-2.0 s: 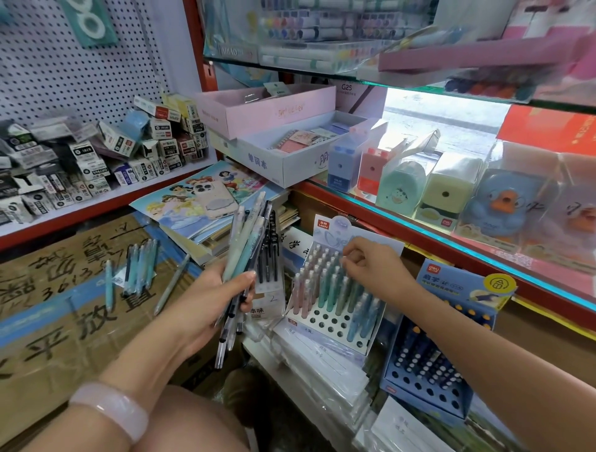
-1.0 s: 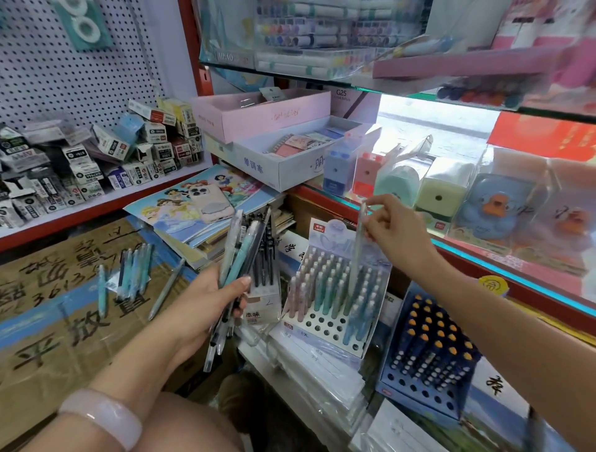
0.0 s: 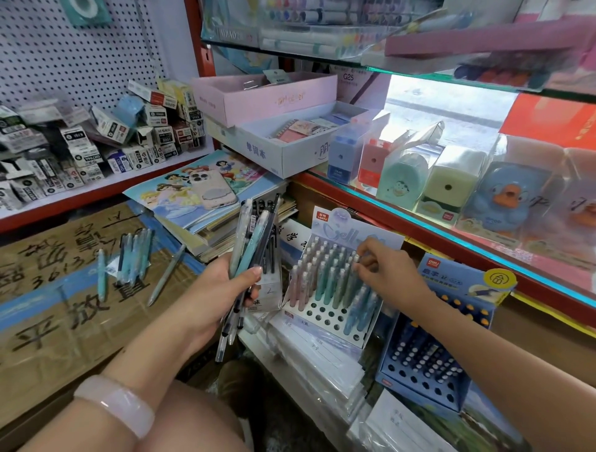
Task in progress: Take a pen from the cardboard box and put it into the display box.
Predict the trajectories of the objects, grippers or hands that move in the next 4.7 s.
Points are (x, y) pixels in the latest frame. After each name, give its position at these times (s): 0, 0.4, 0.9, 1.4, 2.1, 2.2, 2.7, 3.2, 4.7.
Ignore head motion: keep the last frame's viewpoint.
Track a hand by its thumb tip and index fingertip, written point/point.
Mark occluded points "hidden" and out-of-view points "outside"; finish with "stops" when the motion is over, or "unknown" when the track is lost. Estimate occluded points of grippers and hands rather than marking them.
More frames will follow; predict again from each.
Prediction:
bunch of black and pastel pens: (244, 267) (242, 267) (245, 270) (245, 268) (175, 259) (169, 257) (172, 255) (177, 257) (172, 256)
black gel pen: hidden hidden hidden (270, 246) (274, 232) (266, 239) (255, 260) hidden hidden
black gel pen: hidden hidden hidden hidden hidden hidden hidden (199, 242) (251, 258)
teal pen: (252, 244) (250, 245) (254, 247) (257, 246) (181, 232) (175, 231) (178, 232) stops
left hand: (262, 265)/(265, 260) (260, 267)/(262, 263) (263, 268)/(265, 265) (268, 271)/(269, 263) (193, 249)/(195, 258) (190, 248)/(193, 254) (192, 252)/(195, 258) (201, 253)/(205, 256) (197, 250)/(188, 260)
right hand: (354, 263)/(357, 257) (352, 268)/(354, 268) (350, 273)/(347, 270) (296, 203)/(291, 207) (287, 199)/(286, 195) (270, 212)/(272, 206) (255, 242)/(259, 244) (211, 210)/(211, 224) (245, 204)/(243, 208)

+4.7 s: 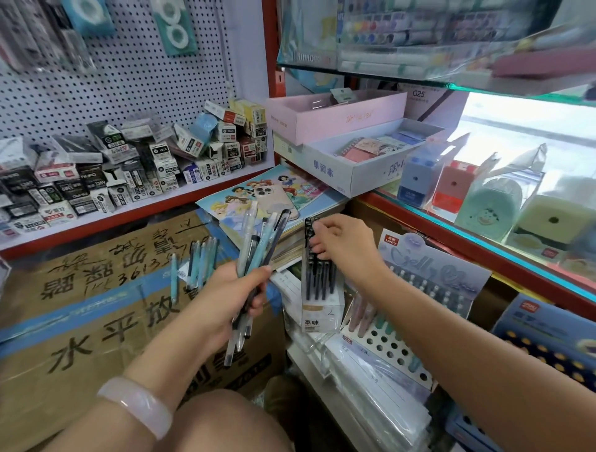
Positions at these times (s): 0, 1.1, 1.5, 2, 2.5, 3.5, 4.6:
bunch of black and pastel pens: (250, 272) (238, 279) (249, 280) (255, 290) (271, 296) (267, 295) (250, 282)
black gel pen: (273, 244) (337, 278) (336, 278) hidden hidden hidden hidden
teal pen: (261, 248) (252, 266) (263, 275) (341, 245) (411, 319) (383, 320) hidden
left hand: (272, 268)/(264, 277) (257, 258)/(256, 270) (269, 259)/(269, 274) (275, 265)/(278, 282) (283, 270)/(294, 276) (281, 276)/(290, 280) (264, 261)/(274, 275)
right hand: (317, 224)/(313, 228) (340, 262)/(342, 261) (331, 239)/(329, 243) (370, 215)/(363, 223) (412, 289)/(413, 287) (398, 303)/(391, 299) (367, 211)/(364, 216)

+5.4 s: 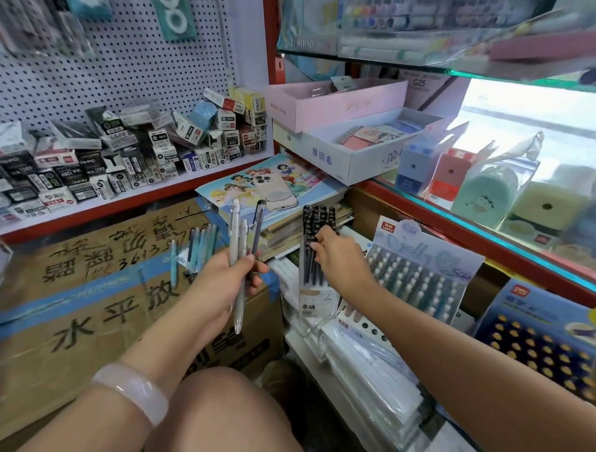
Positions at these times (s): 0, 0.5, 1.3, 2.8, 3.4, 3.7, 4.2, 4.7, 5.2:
bunch of black and pastel pens: (240, 262) (245, 264) (230, 264) (268, 268) hidden hidden hidden hidden hidden
black gel pen: (255, 240) (266, 240) (326, 250) (332, 271) hidden hidden hidden hidden hidden
light gray pen: hidden hidden (234, 260) (279, 271) (413, 291) (411, 305) (402, 316) (410, 320) hidden
light gray pen: hidden hidden (226, 248) (266, 250) (285, 267) (302, 264) (303, 275) (333, 280) (418, 292)
left hand: (253, 253)/(262, 251) (260, 256)/(272, 256) (244, 252)/(258, 254) (282, 262)/(289, 260) (295, 272)/(297, 279) (308, 267)/(306, 277) (307, 275)/(315, 274) (334, 289)/(341, 286) (309, 279)/(311, 263)
right hand: (313, 239)/(319, 243) (305, 228)/(308, 237) (334, 216)/(334, 216) (289, 223)/(288, 236) (415, 252)/(418, 253) (408, 278)/(412, 275) (406, 295)/(409, 301) (354, 230)/(350, 229) (426, 257)/(424, 251)

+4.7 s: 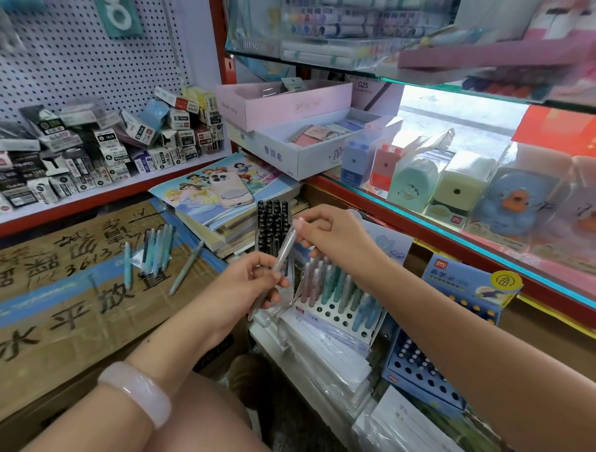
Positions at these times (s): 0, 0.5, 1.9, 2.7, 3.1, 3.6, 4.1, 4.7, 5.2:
bunch of mostly teal pens: (155, 251) (155, 251) (155, 251) (147, 244) (157, 231) (135, 232) (106, 248) (170, 233) (193, 240)
light gray pen: (277, 265) (357, 272) hidden hidden hidden hidden hidden hidden hidden
black gel pen: hidden hidden hidden hidden hidden (150, 224) (144, 217) (283, 248) (282, 255)
left hand: (280, 273)/(286, 269) (258, 267)/(260, 252) (164, 270)/(171, 263) (146, 260)/(131, 253) (160, 252)/(145, 238) (149, 236)/(153, 233) (131, 253)/(137, 246) (190, 234)/(192, 223) (212, 239)/(214, 227)
right hand: (294, 218)/(293, 218) (362, 240)/(361, 235) (275, 238)/(277, 248) (172, 219)/(164, 227) (178, 216)/(169, 223) (177, 216)/(168, 222) (169, 185)/(161, 193) (289, 229)/(292, 232) (284, 240)/(289, 245)

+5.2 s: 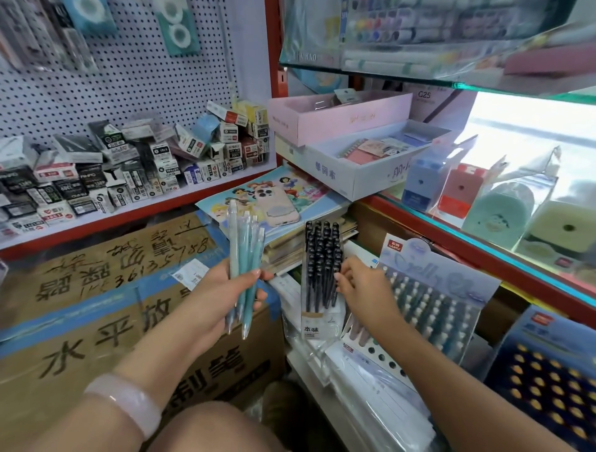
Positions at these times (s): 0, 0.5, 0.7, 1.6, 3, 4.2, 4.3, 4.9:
bunch of mostly teal pens: (242, 270) (259, 279) (264, 283) (299, 287) (296, 305) (283, 305) (282, 306) (293, 317)
teal pen: hidden (269, 290) (277, 296) (404, 315) hidden hidden hidden hidden
teal pen: hidden hidden hidden hidden (347, 289) (381, 330) (383, 334) hidden
left hand: (261, 268)/(264, 255) (274, 276)/(279, 261) (281, 283)/(290, 268) (311, 297)/(312, 282) (319, 316)/(323, 311) (300, 298)/(303, 307) (298, 300)/(303, 309) (313, 314)/(325, 322)
right hand: (336, 270)/(341, 275) (310, 249)/(304, 254) (295, 248)/(285, 251) (415, 289)/(412, 287) (383, 253)/(378, 249) (382, 305)/(380, 290) (383, 309)/(380, 295) (352, 272)/(340, 272)

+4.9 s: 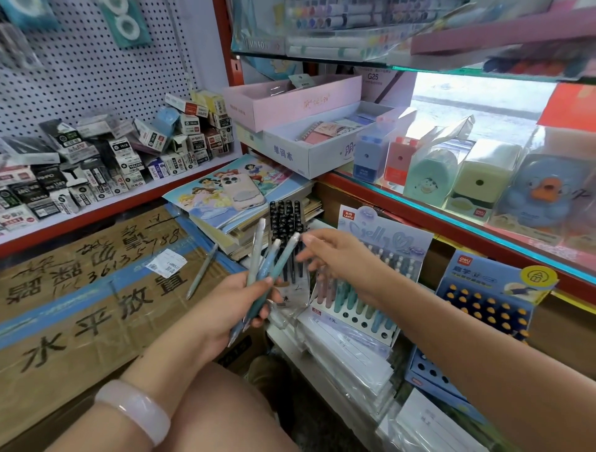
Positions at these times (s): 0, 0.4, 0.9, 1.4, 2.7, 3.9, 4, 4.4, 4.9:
bunch of mostly teal pens: (255, 280) (248, 280) (234, 270) (239, 275) hidden hidden hidden hidden hidden
teal pen: (274, 276) (319, 249) (355, 292) (351, 299) (356, 302) (356, 302) (356, 302) hidden hidden
light blue pen: (264, 268) (260, 271) (244, 267) (247, 273) (405, 303) (394, 320) stops
light gray pen: (254, 259) (252, 264) (236, 256) (240, 259) (297, 262) (293, 282) (296, 284) (319, 292) (365, 291)
left hand: (273, 276)/(285, 282) (267, 280)/(277, 282) (252, 268)/(263, 270) (256, 275)/(269, 277) (299, 265)/(305, 283) (297, 292)/(299, 289) (299, 295)/(301, 292) (318, 308)/(319, 303) (288, 293)/(288, 270)
right hand: (305, 236)/(296, 239) (345, 205)/(341, 204) (353, 269)/(353, 256) (349, 277)/(349, 274) (410, 276)/(416, 268) (394, 303)/(404, 301) (394, 302)/(409, 303) (336, 250)/(329, 246) (366, 266)/(367, 259)

